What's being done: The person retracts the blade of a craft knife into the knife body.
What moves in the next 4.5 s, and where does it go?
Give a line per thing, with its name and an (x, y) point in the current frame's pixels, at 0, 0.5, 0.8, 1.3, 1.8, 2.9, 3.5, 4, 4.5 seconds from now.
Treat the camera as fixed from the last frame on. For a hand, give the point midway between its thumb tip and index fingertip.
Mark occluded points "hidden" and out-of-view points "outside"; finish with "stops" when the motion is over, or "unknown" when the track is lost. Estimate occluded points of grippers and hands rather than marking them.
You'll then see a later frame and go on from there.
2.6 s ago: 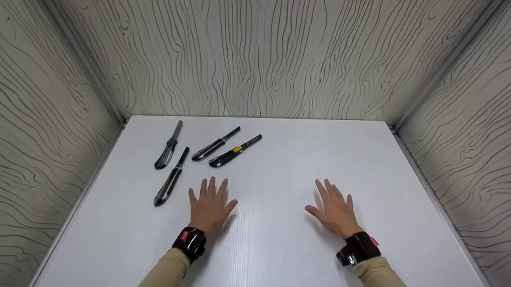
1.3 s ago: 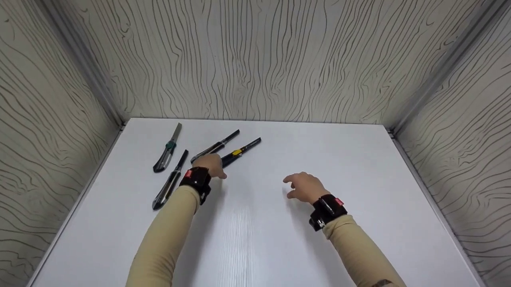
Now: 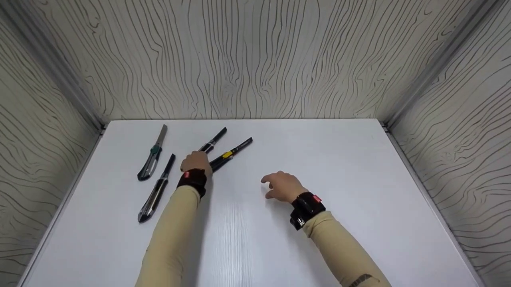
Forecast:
black craft knife with yellow slider: (224, 158) (224, 158) (224, 158) (223, 157) (222, 153) (256, 172) (266, 180) (271, 186) (271, 186)
left hand: (211, 172) (212, 169) (218, 175) (216, 176) (217, 173) (257, 201) (267, 208) (271, 208) (277, 218)
right hand: (270, 197) (271, 197) (272, 197) (272, 197) (274, 199) (279, 188) (272, 184) stops

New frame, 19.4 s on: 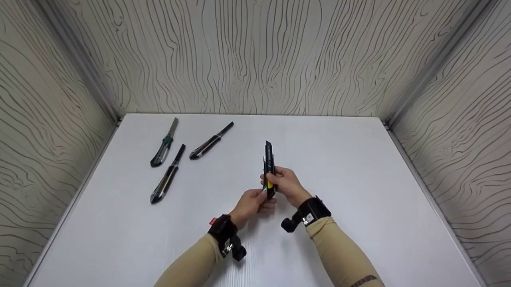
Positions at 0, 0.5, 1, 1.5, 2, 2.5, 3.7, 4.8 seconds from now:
black craft knife with yellow slider: (270, 171) (269, 172) (269, 172) (267, 171) (266, 171) (266, 171) (298, 172) (329, 173)
left hand: (277, 200) (276, 200) (276, 201) (275, 201) (275, 200) (275, 200) (305, 202) (302, 204)
right hand: (272, 180) (272, 181) (272, 181) (270, 182) (270, 183) (270, 182) (303, 183) (336, 182)

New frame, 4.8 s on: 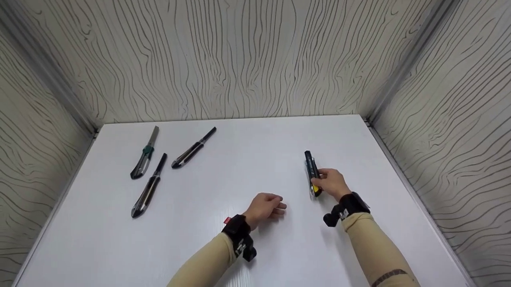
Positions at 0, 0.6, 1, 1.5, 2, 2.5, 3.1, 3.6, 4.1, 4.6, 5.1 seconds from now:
silver and black craft knife: (190, 151) (190, 151) (190, 151) (190, 151) (190, 151) (190, 151) (190, 151) (192, 150) (191, 150) (201, 154) (221, 159)
left hand: (288, 206) (277, 205) (275, 205) (269, 202) (239, 192) (200, 178) (187, 165) (191, 168) (191, 169) (200, 172) (222, 178)
right hand: (320, 182) (326, 185) (329, 186) (331, 181) (294, 178) (245, 185) (235, 185) (238, 183) (241, 185) (243, 186) (249, 181)

